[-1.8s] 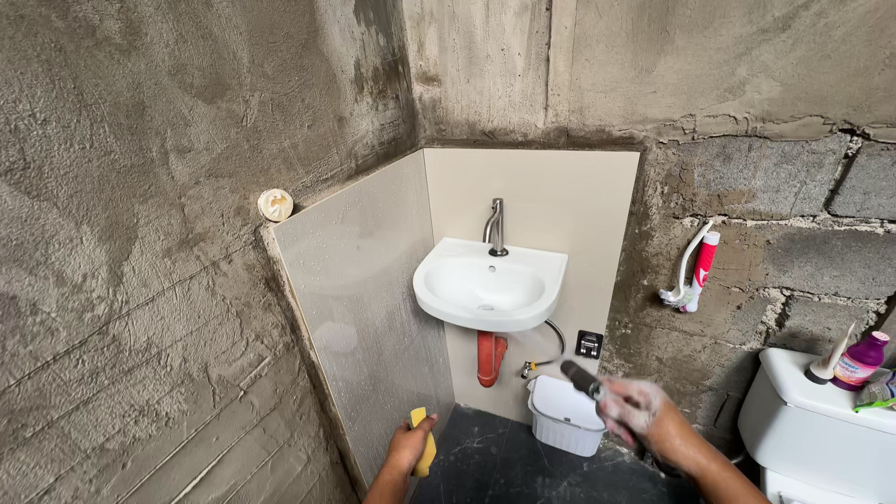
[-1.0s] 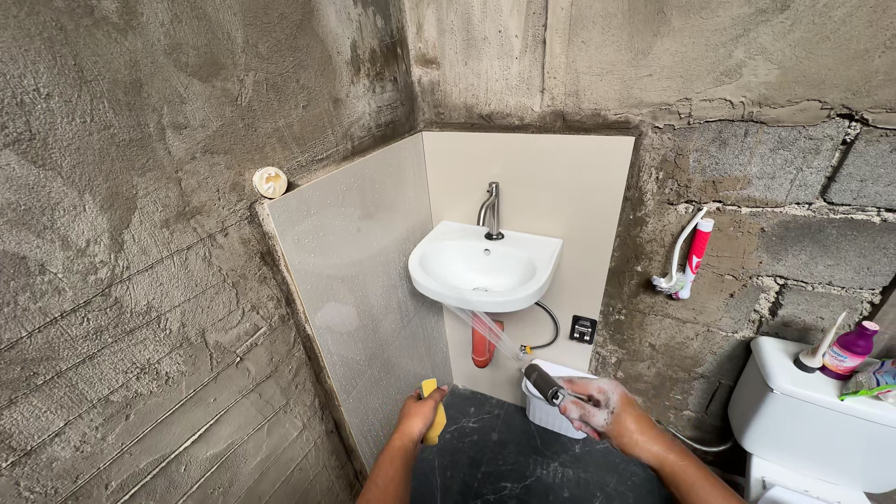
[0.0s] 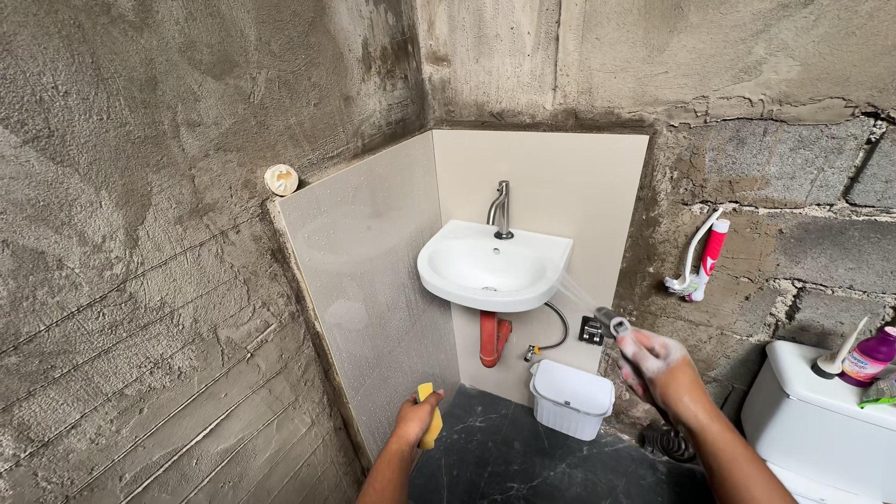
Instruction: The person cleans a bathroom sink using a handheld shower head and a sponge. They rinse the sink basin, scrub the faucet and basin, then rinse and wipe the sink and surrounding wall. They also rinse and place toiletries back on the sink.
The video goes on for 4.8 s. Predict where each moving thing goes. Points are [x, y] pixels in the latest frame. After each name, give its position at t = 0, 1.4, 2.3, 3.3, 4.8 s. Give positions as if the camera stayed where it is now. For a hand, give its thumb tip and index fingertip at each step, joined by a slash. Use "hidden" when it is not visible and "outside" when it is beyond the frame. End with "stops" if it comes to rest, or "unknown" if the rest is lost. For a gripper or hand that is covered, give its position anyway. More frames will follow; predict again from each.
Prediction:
yellow sponge: [430, 416] [434, 417] [433, 419] [434, 423] [414, 478]
handheld shower sprayer with coiled hose: [616, 330] [603, 292] [589, 312] [580, 317] [537, 482]
left hand: [440, 392]/[431, 401] [443, 395]/[432, 403] [444, 395]/[434, 400] [444, 400]/[434, 406] [425, 451]/[413, 462]
right hand: [620, 337]/[611, 345] [609, 292]/[586, 292] [617, 324]/[569, 323] [584, 328]/[577, 343] [548, 498]/[546, 483]

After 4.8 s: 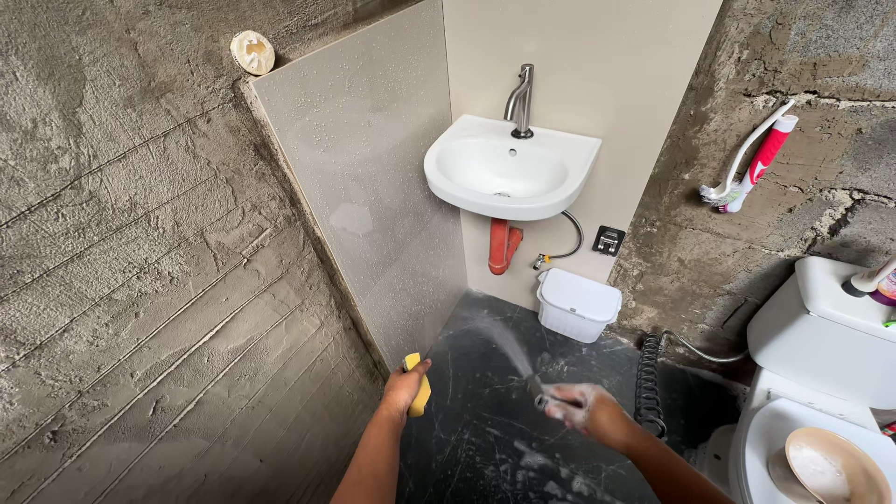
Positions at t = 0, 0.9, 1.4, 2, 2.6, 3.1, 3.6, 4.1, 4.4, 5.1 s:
yellow sponge: [417, 385] [499, 381] [508, 351] [544, 315] [557, 307] [528, 309] [596, 266] [580, 155] [512, 161] [500, 193]
handheld shower sprayer with coiled hose: [540, 395] [615, 432] [673, 370] [724, 285] [677, 247] [619, 233] [609, 235] [593, 174] stops
left hand: [428, 361]/[416, 369] [516, 358]/[497, 363] [525, 326]/[508, 337] [562, 295]/[549, 308] [575, 292]/[563, 302] [542, 291]/[529, 296] [608, 255]/[594, 267] [595, 141]/[594, 152] [531, 144]/[522, 166] [515, 173]/[511, 190]
right hand: [551, 411]/[550, 395] [627, 450]/[612, 435] [656, 394]/[651, 383] [698, 292]/[704, 294] [666, 260]/[669, 249] [616, 240]/[614, 235] [606, 244]/[610, 233] [595, 134]/[597, 132] [521, 81]/[532, 71] [543, 101]/[543, 103]

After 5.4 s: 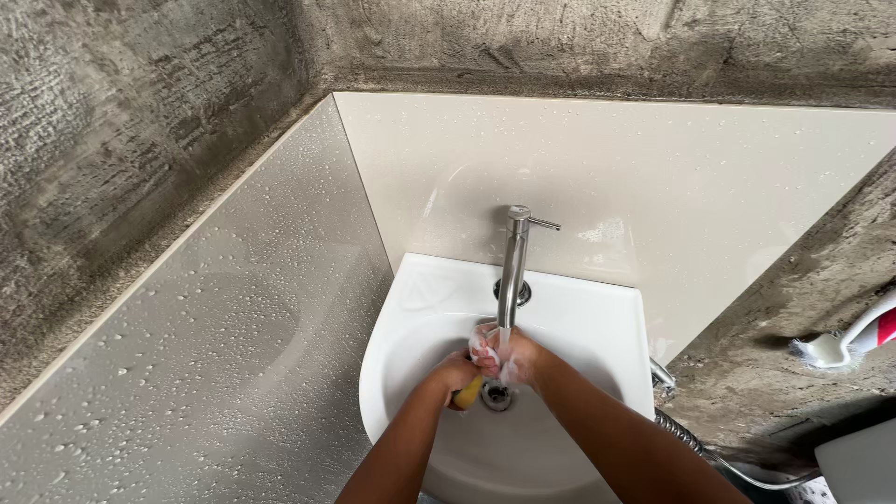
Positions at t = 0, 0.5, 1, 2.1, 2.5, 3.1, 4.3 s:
yellow sponge: [469, 392] [450, 370] [451, 368] [501, 394] [500, 391] [498, 391] [492, 391]
left hand: [493, 369]/[482, 360] [449, 338]/[451, 339] [459, 337]/[458, 339] [501, 360]/[516, 361] [504, 350]/[513, 365] [498, 349]/[510, 354] [508, 357]/[503, 352]
right hand: [483, 352]/[489, 348] [461, 386]/[473, 395] [469, 336]/[483, 377] [490, 339]/[478, 348] [474, 328]/[479, 346] [486, 337]/[482, 349] [485, 350]/[470, 354]

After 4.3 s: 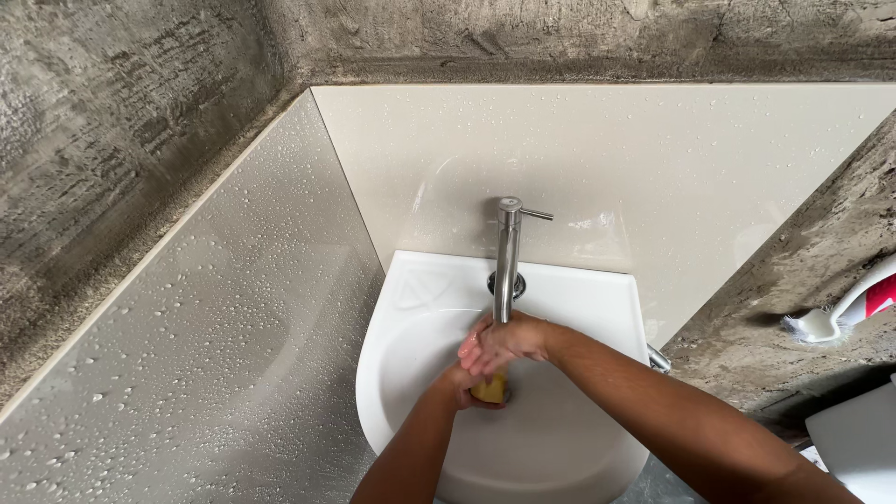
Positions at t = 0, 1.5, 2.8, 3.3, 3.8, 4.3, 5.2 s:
yellow sponge: [489, 388] [493, 390] [498, 385] [504, 385] [496, 410] [508, 390] [490, 397]
left hand: [503, 353]/[497, 348] [496, 347]/[499, 363] [507, 352]/[502, 366] [506, 349]/[513, 368] [510, 357]/[515, 376] [513, 350]/[522, 376] [482, 356]/[497, 371]
right hand: [479, 348]/[464, 353] [469, 346]/[471, 334] [528, 296]/[515, 307] [538, 265]/[516, 264] [511, 330]/[499, 339] [589, 211]/[557, 204] [465, 330]/[471, 346]

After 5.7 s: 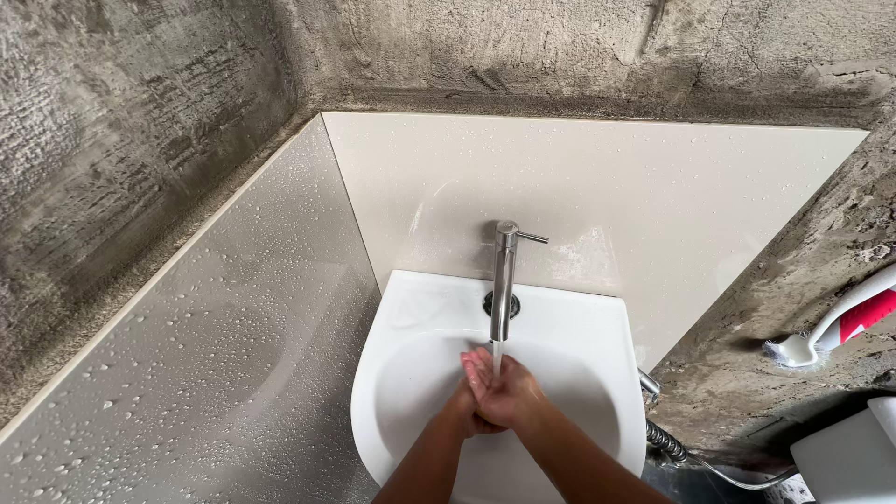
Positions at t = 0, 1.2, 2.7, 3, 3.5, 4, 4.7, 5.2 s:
yellow sponge: hidden [500, 410] [507, 434] [507, 435] [508, 424] [507, 421] hidden hidden
left hand: [487, 357]/[506, 378] [503, 366]/[514, 388] [521, 386]/[527, 405] [519, 388]/[526, 409] [514, 386]/[517, 409] [510, 377]/[523, 407] [496, 388]/[495, 384] [494, 392]/[495, 375]
right hand: [505, 361]/[481, 356] [496, 325]/[470, 316] [458, 344]/[450, 349] [505, 357]/[488, 354] [544, 326]/[553, 295] [547, 324]/[561, 293] [482, 366]/[479, 382] [484, 359]/[473, 369]

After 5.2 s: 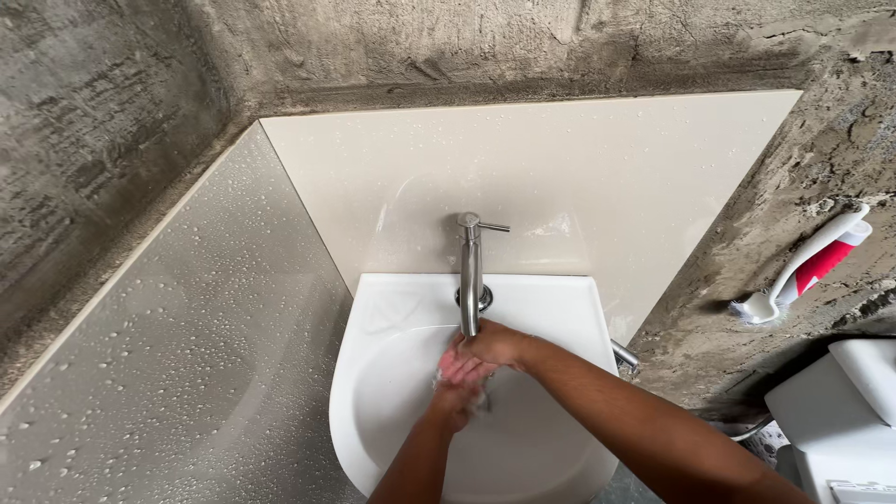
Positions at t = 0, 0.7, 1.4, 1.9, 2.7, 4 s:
yellow sponge: hidden [482, 398] [467, 394] [457, 391] hidden [308, 333]
left hand: [476, 380]/[475, 363] [497, 374]/[497, 368] [475, 363]/[482, 384] [460, 356]/[467, 367] [458, 352]/[466, 381] [303, 323]/[289, 302]
right hand: [458, 352]/[448, 363] [525, 317]/[527, 293] [497, 343]/[499, 314] [489, 302]/[473, 302] [536, 338]/[561, 295] [471, 316]/[451, 307]

